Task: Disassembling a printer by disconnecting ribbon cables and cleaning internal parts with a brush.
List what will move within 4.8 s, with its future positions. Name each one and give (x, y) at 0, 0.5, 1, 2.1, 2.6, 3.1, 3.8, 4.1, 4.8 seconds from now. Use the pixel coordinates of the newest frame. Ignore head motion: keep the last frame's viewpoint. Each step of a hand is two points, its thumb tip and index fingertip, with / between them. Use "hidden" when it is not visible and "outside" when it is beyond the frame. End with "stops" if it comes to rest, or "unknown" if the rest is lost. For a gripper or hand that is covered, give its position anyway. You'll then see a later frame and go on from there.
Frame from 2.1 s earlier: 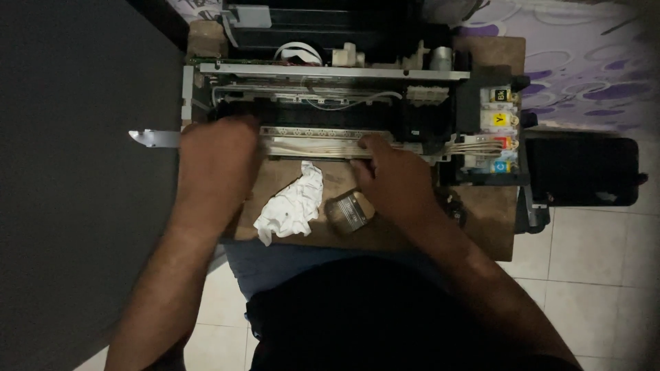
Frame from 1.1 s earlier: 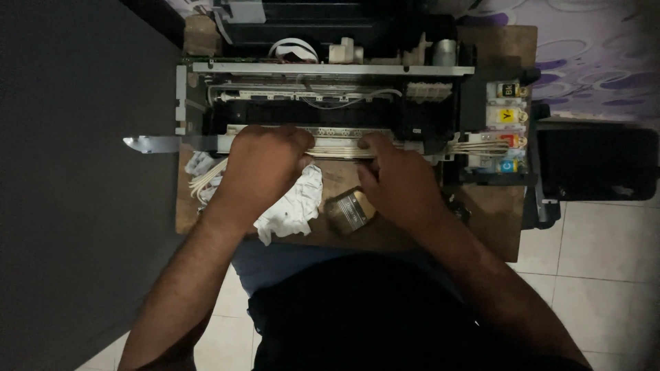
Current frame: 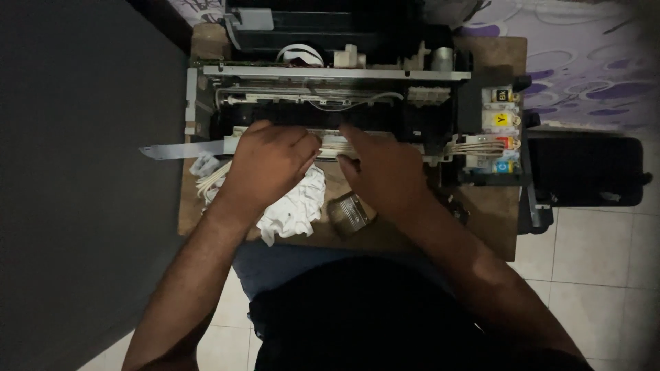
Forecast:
bundle of cream ink tubes: (334, 147) (336, 147) (336, 146) (343, 148) stops
translucent plastic strip: (184, 150) (184, 145) (187, 147) (188, 146) (188, 145) (187, 144) (185, 137) stops
left hand: (317, 150)/(313, 145) (316, 147)/(311, 144) (319, 163)/(319, 137) (329, 161)/(327, 147) (329, 161)/(328, 147) (331, 162)/(333, 145) (330, 161)/(331, 144) (332, 161)/(333, 144) (337, 161)/(337, 146)
right hand: (343, 159)/(343, 128) (347, 157)/(349, 132) (350, 159)/(351, 134) (362, 165)/(358, 140) stops

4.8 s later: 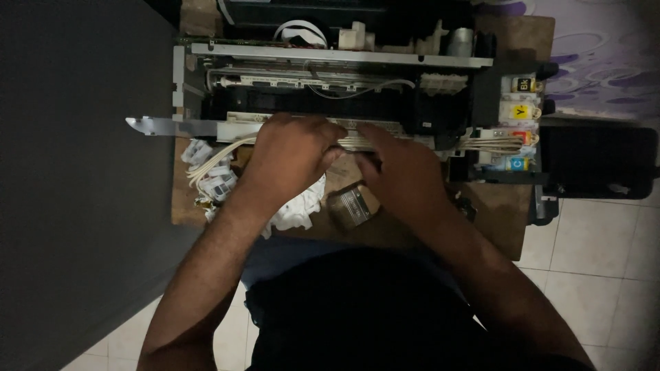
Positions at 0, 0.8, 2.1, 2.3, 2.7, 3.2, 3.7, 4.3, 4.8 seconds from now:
translucent plastic strip: (172, 127) (173, 130) (169, 130) (168, 128) (165, 128) (164, 130) (159, 130) (161, 137) (169, 140)
left hand: (339, 154)/(340, 138) (339, 158)/(339, 131) (330, 157)/(330, 139) (329, 155)/(331, 135) (331, 156)/(336, 133) (326, 156)/(334, 126) (326, 156)/(335, 125) (333, 157)/(338, 133) (337, 157)/(339, 134)
right hand: (364, 156)/(362, 126) (361, 155)/(365, 136) (360, 157)/(366, 139) (356, 156)/(362, 138) (355, 154)/(356, 139) (351, 157)/(361, 136) (347, 148)/(353, 126) (350, 152)/(352, 129) (353, 156)/(354, 127)

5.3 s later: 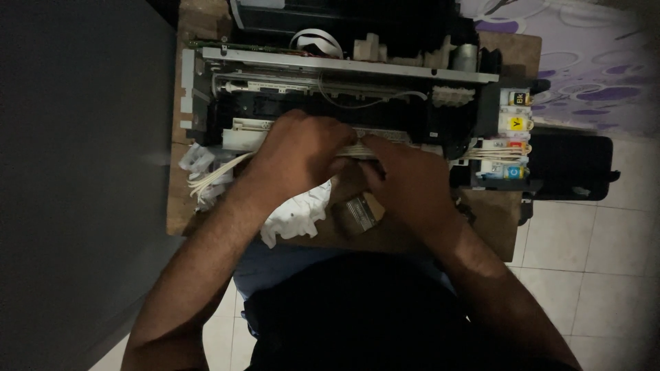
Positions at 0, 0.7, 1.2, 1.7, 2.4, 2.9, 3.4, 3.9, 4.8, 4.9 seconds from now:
left hand: (343, 162)/(352, 141) (345, 162)/(353, 138) (350, 160)/(353, 136) (347, 160)/(354, 139) (345, 159)/(349, 135) (346, 160)/(349, 138) (321, 149)/(341, 144) (357, 219)/(352, 215) (387, 222)/(377, 204) (386, 222)/(376, 205)
right hand: (365, 163)/(364, 137) (365, 158)/(366, 131) (366, 157)/(363, 131) (371, 159)/(367, 131) (374, 161)/(374, 132) (372, 159)/(369, 135) (378, 164)/(374, 132) (371, 228)/(355, 220) (388, 202)/(383, 205) (387, 205)/(382, 209)

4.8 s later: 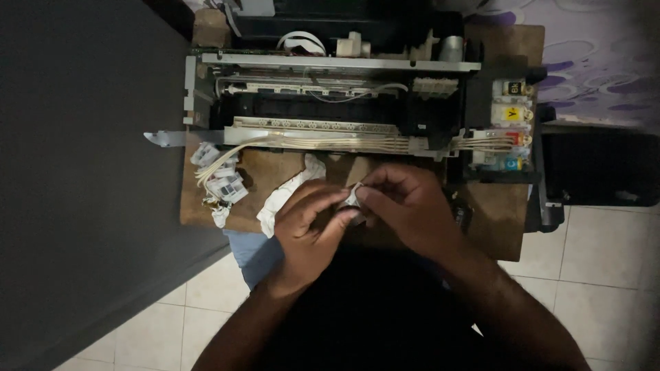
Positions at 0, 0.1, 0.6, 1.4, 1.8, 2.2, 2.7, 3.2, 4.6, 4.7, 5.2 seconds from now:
bundle of cream ink tubes: (345, 142) (345, 142) (345, 142) (321, 143) stops
translucent plastic strip: (187, 137) (187, 137) (187, 137) (176, 132) (174, 140) (171, 141) stops
small white plastic clip: (353, 197) (352, 198) (367, 186) (357, 159) (341, 137) (343, 138) (356, 146) (350, 142) (334, 139) (339, 141) (340, 140)
left hand: (360, 210)/(347, 191) (359, 209)/(348, 193) (364, 193)/(361, 185) (348, 151)/(341, 130) (339, 152)/(334, 135) (334, 149)/(331, 135) (334, 149)/(329, 134) (336, 155)/(331, 134) (344, 152)/(333, 136) (344, 153)/(334, 136) (340, 156)/(334, 137)
right hand: (360, 190)/(358, 194) (358, 192)/(356, 197) (367, 186)/(369, 178) (361, 152)/(362, 139) (346, 140)/(346, 126) (347, 137)/(347, 126) (357, 144)/(358, 131) (353, 143)/(354, 136) (337, 155)/(338, 130) stops

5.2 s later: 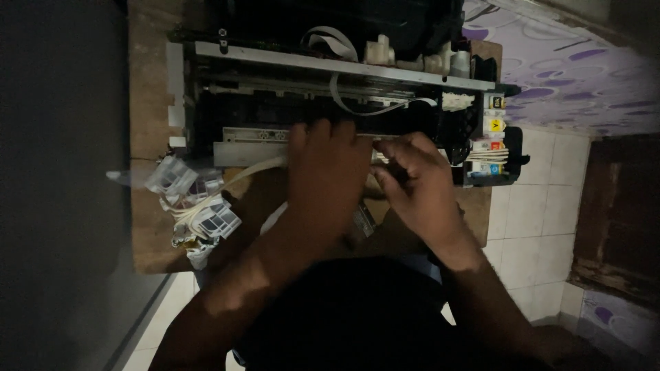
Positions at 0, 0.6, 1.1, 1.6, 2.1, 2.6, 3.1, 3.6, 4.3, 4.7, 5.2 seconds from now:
bundle of cream ink tubes: (338, 156) (343, 157) (363, 154) (366, 154) stops
translucent plastic strip: (156, 176) (154, 176) (164, 170) (189, 170) (191, 168) (190, 165) (186, 167) stops
small white plastic clip: (374, 156) (378, 159) (375, 154) (375, 154) (398, 182) (402, 166) (393, 158) (381, 157) (377, 155) stops
left hand: (364, 171)/(359, 151) (358, 155)/(358, 152) (364, 175)/(361, 152) (354, 175)/(360, 146) (368, 173)/(365, 147) (373, 171)/(372, 150) (378, 169)/(370, 153) (358, 173)/(359, 151) (370, 175)/(373, 150) (373, 163)/(367, 152) (373, 162)/(367, 146)
right hand: (374, 169)/(375, 146) (376, 170)/(373, 146) (380, 171)/(377, 140) (377, 172)/(378, 142) (398, 199)/(403, 167) (398, 182)/(405, 153) (389, 174)/(395, 146) (381, 173)/(381, 146) (377, 168)/(376, 150) (382, 168)/(376, 147) (381, 167)/(375, 144)

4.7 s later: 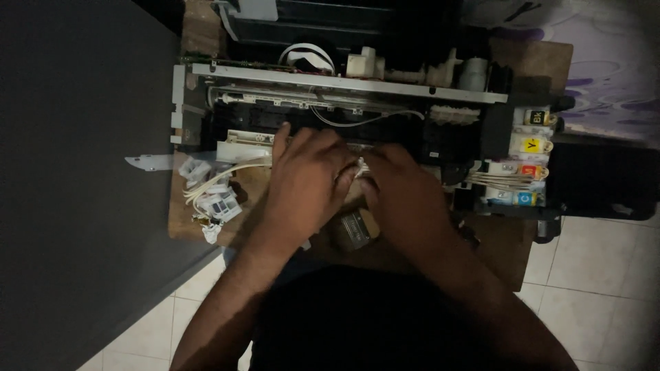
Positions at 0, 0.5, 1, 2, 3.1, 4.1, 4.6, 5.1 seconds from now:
bundle of cream ink tubes: (354, 168) (353, 167) (351, 166) (354, 170) (357, 170) (354, 169) (338, 168) (333, 169)
small white plastic clip: (362, 166) (360, 164) (357, 165) (384, 202) (366, 209) (362, 205) (363, 206) (359, 210)
left hand: (354, 174)/(350, 163) (354, 174)/(350, 157) (347, 178)/(349, 157) (340, 185)/(359, 159) (342, 183)/(352, 160) (346, 181)/(353, 157) (243, 183)/(206, 158) (274, 197)/(263, 180)
right hand: (361, 180)/(362, 159) (361, 179)/(360, 156) (359, 180)/(361, 156) (379, 223)/(386, 191) (366, 228)/(375, 205) (362, 225)/(366, 198) (366, 225)/(366, 195) (360, 227)/(358, 193)

